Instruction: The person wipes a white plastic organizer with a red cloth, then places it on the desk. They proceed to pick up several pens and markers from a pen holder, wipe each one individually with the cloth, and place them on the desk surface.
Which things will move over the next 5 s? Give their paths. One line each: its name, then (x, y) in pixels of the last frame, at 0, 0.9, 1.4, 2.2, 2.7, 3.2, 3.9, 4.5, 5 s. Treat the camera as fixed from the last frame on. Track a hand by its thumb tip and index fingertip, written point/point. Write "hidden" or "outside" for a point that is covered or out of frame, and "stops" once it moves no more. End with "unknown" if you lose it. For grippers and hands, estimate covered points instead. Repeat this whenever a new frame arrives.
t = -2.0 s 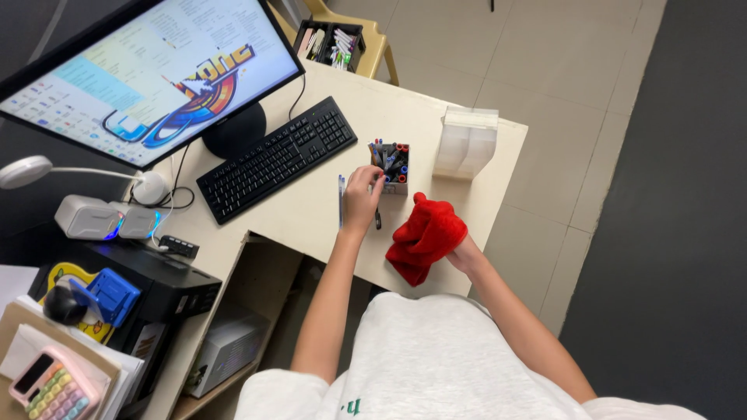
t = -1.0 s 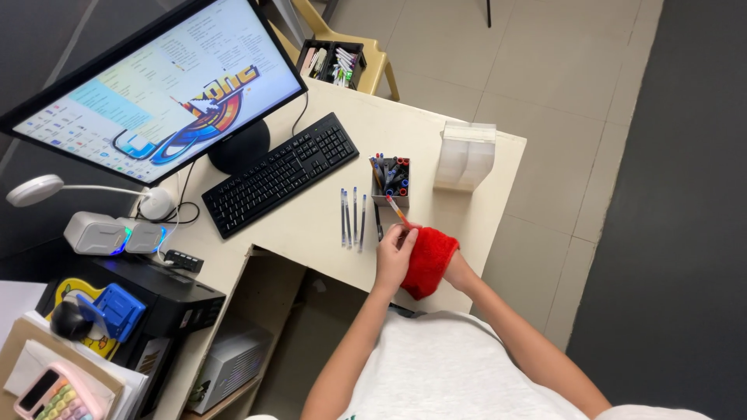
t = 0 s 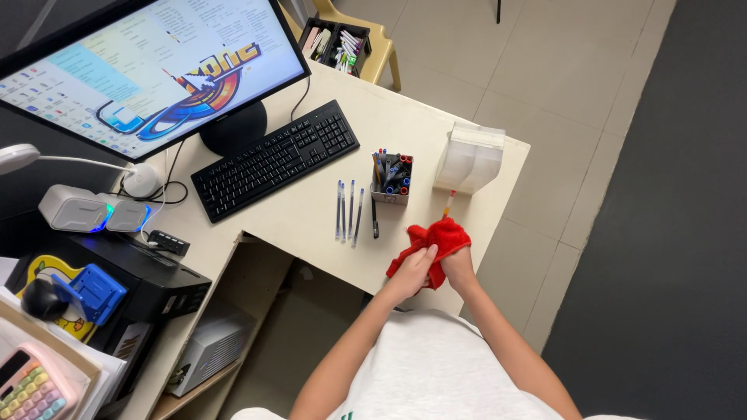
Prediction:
red cloth: (434, 249) (447, 239) (433, 244) (431, 248) (427, 255) (432, 249) (426, 251) (423, 259) (422, 257)
orange pen with red tip: (447, 211) (425, 232) (414, 242) (367, 211) (373, 221) (384, 239) stops
yellow pencil: hidden hidden hidden (378, 167) (378, 170) (381, 178) (400, 206) (356, 208) (361, 214)
left hand: (432, 247)/(435, 266) (432, 254)/(431, 255) (391, 246)/(396, 248) (367, 218)/(355, 202) (384, 174)/(378, 152) (391, 170)/(389, 163) (372, 172)/(370, 170) (357, 214)/(352, 206) (391, 198)/(387, 183)
right hand: (431, 237)/(430, 233) (471, 218)/(462, 219) (461, 216)/(452, 212) (461, 220)/(450, 215) (456, 224)/(436, 219) (451, 223)/(431, 208) (419, 237)/(416, 236) (427, 247)/(419, 242) (429, 241)/(424, 238)

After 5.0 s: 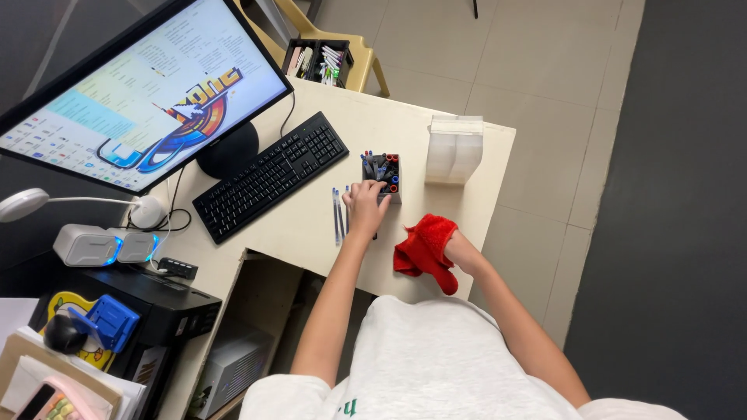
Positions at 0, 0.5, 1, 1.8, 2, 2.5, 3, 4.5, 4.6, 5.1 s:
red cloth: (426, 250) (428, 231) (418, 233) (422, 240) (424, 230) (424, 216) (421, 221) (431, 238) (429, 240) (423, 240)
black marker with blue cap: hidden (381, 182) (406, 197) (404, 202) (390, 205) (414, 203) (408, 211) (362, 216) hidden hidden
left hand: (387, 196)/(381, 182) (381, 182)/(375, 175) (419, 199)/(414, 198) (406, 200)/(415, 199) (397, 199)/(405, 201) (407, 207)/(429, 208) (401, 211)/(407, 207) (370, 230)/(357, 206) (375, 220)/(362, 200) (399, 199)/(392, 190)
right hand: (430, 233)/(426, 231) (436, 221)/(430, 212) (412, 215)/(408, 201) (417, 219)/(410, 217) (426, 216)/(417, 209) (424, 212)/(421, 200) (425, 220)/(423, 202) (451, 219)/(439, 210) (451, 218)/(438, 210) (447, 222)/(437, 214)

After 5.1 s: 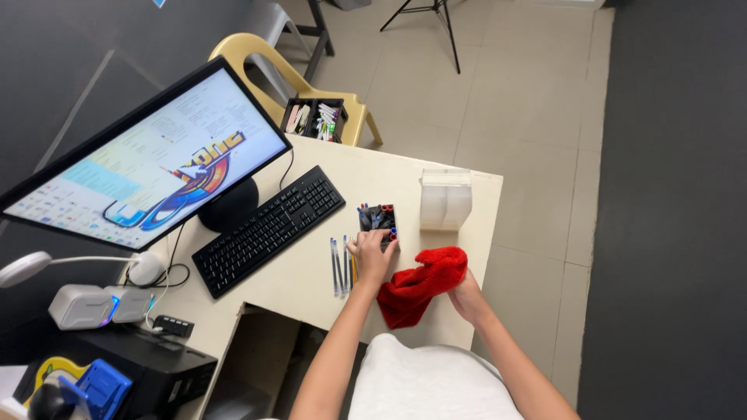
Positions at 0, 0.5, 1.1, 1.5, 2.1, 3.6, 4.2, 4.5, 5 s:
red cloth: (421, 283) (413, 271) (402, 290) (406, 288) (425, 252) (418, 265) (427, 270) (430, 268) (440, 262)
black marker with red cap: (392, 237) (400, 246) (385, 245) (403, 250) (419, 231) (405, 266) (410, 280) (366, 268) (349, 258)
left hand: (396, 242)/(388, 234) (395, 238)/(391, 232) (384, 241)/(385, 240) (410, 251)/(400, 251) (418, 272)/(413, 246) (404, 277)/(405, 271) (408, 286)/(405, 279) (382, 276)/(384, 279) (358, 269)/(347, 268)
right hand: (444, 265)/(433, 256) (426, 264)/(423, 251) (403, 264)/(392, 254) (407, 268)/(400, 254) (423, 251)/(420, 231) (431, 253)/(421, 234) (436, 259)/(432, 248) (447, 257)/(441, 243) (483, 237)/(446, 234)

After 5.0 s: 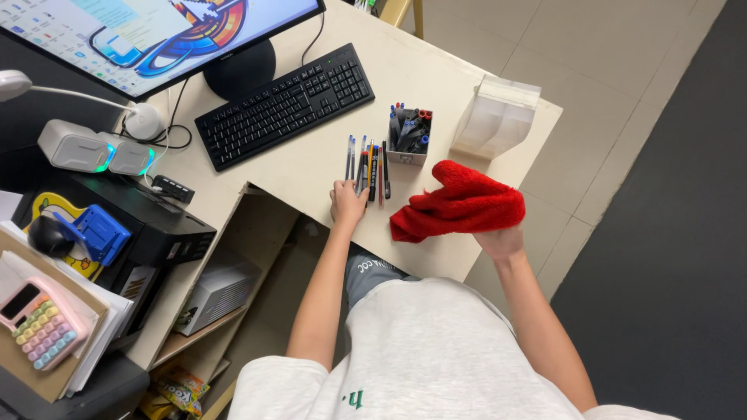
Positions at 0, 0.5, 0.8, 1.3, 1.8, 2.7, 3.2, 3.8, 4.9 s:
red cloth: (462, 205) (459, 217) (460, 212) (439, 199) (434, 218) (459, 198) (445, 202) (461, 213) (440, 213)
black marker with red cap: (362, 175) hidden hidden hidden hidden (374, 186) stops
blue-capped ballpoint pen: hidden hidden (401, 131) (425, 162) (416, 173) (440, 208) (395, 199) (361, 180) (365, 186)
left hand: (367, 189)/(356, 185) (399, 145)/(397, 129) (405, 140)/(403, 130) (430, 160)/(420, 159) (417, 167)/(415, 162) (424, 225)/(420, 220) (374, 219)/(375, 214) (374, 185)/(364, 175) (440, 161)/(435, 155)
right hand: (519, 193)/(478, 178) (489, 198)/(462, 182) (473, 206)/(458, 186) (425, 195)/(418, 180) (422, 204)/(417, 197) (476, 175)/(469, 171) (448, 189)/(437, 181) (484, 187)/(463, 180) (428, 198)/(426, 171)

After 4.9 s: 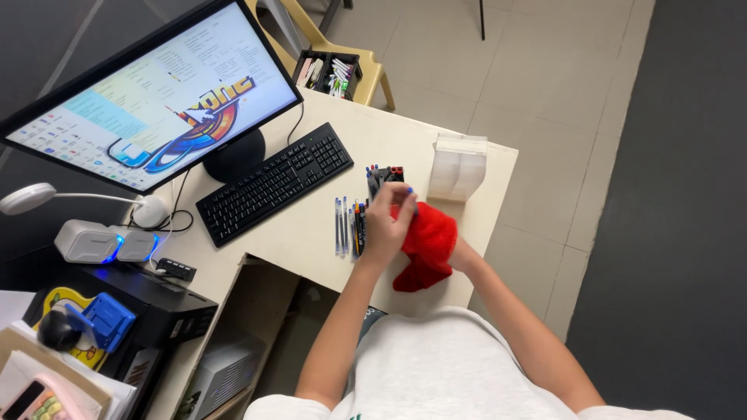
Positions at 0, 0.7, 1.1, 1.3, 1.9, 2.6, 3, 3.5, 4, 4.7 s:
red cloth: (427, 243) (437, 240) (446, 223) (452, 225) (442, 237) (448, 238) (444, 243) (444, 241) (423, 256) (428, 251)
blue-capped ballpoint pen: (411, 198) (436, 216) (444, 225) (430, 231) (398, 245) (345, 222) hidden hidden hidden (349, 225)
translucent white pen: hidden hidden hidden hidden hidden hidden (386, 180) (399, 204) (401, 222) (411, 254)
left hand: (415, 195)/(410, 191) (422, 215)/(418, 210) (436, 248)/(419, 234) (442, 259)/(430, 260) (377, 259)/(380, 262) (352, 229)/(346, 226) (386, 185)/(386, 171) (398, 200)/(397, 194) (394, 198)/(393, 194) (416, 207)/(422, 208)
right hand: (414, 230)/(408, 206) (428, 223)/(425, 211) (442, 212)/(443, 200) (453, 202)/(453, 193) (447, 212)/(444, 199) (473, 218)/(451, 210) (479, 222)/(446, 214) (442, 243)/(432, 220) (414, 246)/(405, 240) (415, 251)/(405, 240)

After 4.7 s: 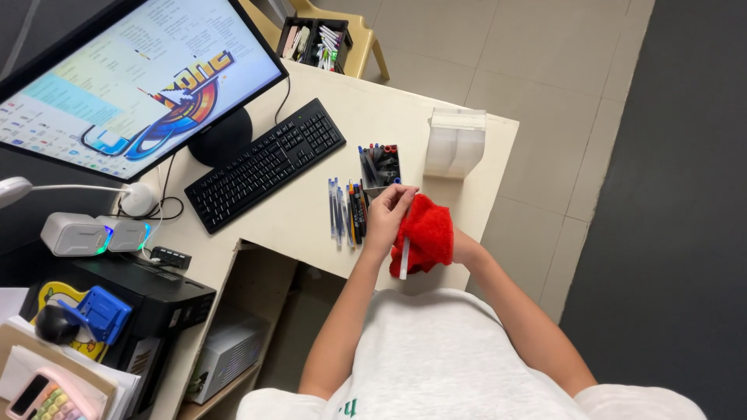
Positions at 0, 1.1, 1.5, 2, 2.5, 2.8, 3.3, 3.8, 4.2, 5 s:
red cloth: (425, 236) (440, 220) (443, 224) (440, 227) (437, 230) (436, 227) (402, 241) (415, 249) (424, 231) (447, 226)
translucent white pen: (407, 239) (419, 236) (368, 243) (346, 218) hidden hidden hidden hidden hidden hidden
translucent gray pen: hidden hidden hidden hidden (381, 173) (376, 170) (386, 201) (392, 218) (405, 227) (432, 246)
left hand: (411, 191)/(418, 191) (415, 250)/(414, 255) (366, 259)/(363, 261) (352, 210)/(349, 208) (385, 181)/(384, 171) (376, 173)/(376, 162) (382, 186)/(381, 178) (388, 202)/(391, 198) (406, 214)/(413, 199) (429, 251)/(432, 259)
right hand: (412, 236)/(402, 225) (432, 201)/(431, 199) (467, 198)/(450, 193) (469, 206)/(442, 199) (468, 212)/(440, 200) (463, 206)/(437, 199) (404, 219)/(392, 213) (390, 251)/(395, 249) (407, 219)/(403, 218) (451, 208)/(449, 203)

